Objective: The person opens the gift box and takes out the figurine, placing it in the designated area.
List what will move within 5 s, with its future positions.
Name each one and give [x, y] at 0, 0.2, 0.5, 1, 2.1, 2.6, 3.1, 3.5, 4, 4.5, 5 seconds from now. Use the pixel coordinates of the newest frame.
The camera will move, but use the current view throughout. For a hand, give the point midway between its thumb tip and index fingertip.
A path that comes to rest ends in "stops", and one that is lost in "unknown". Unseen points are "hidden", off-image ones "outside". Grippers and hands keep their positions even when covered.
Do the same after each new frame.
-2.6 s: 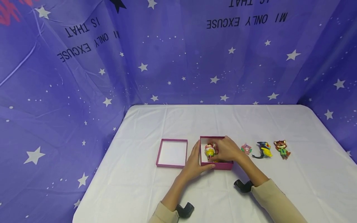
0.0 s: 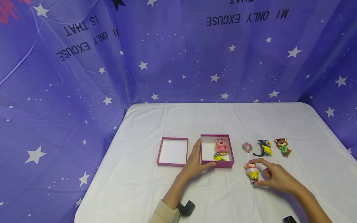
pink bear figurine on round base: [221, 147] [221, 147] [221, 147] [221, 147] [221, 147] [221, 147] [221, 147] [221, 147] [222, 146] [225, 139] [254, 141]
right hand: [252, 174] [252, 174] [252, 173] [248, 157] [220, 147] [220, 147] [220, 148] [220, 148] [220, 146] [225, 139] [255, 143]

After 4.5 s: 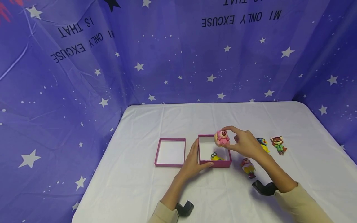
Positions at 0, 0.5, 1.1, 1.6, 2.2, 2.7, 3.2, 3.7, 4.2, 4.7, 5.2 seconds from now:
pink bear figurine on round base: [222, 138] [250, 140] [270, 165] [271, 170] stops
right hand: [222, 139] [252, 141] [271, 165] [271, 169] [266, 160] [231, 147] [218, 153] [216, 155] [220, 154] [219, 157] [217, 156]

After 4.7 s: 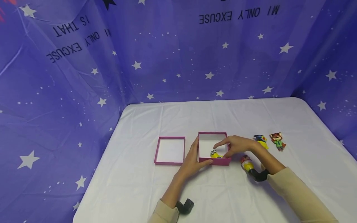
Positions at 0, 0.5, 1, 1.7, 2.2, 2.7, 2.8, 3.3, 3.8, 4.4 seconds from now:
yellow minion figurine: [215, 155] [214, 153] [214, 153] [215, 152] [217, 149] [231, 139] [238, 138] [278, 145] [287, 158] [287, 162]
right hand: [219, 154] [217, 154] [216, 153] [216, 153] [218, 150] [233, 140] [240, 140] [281, 147] [290, 159] [289, 162]

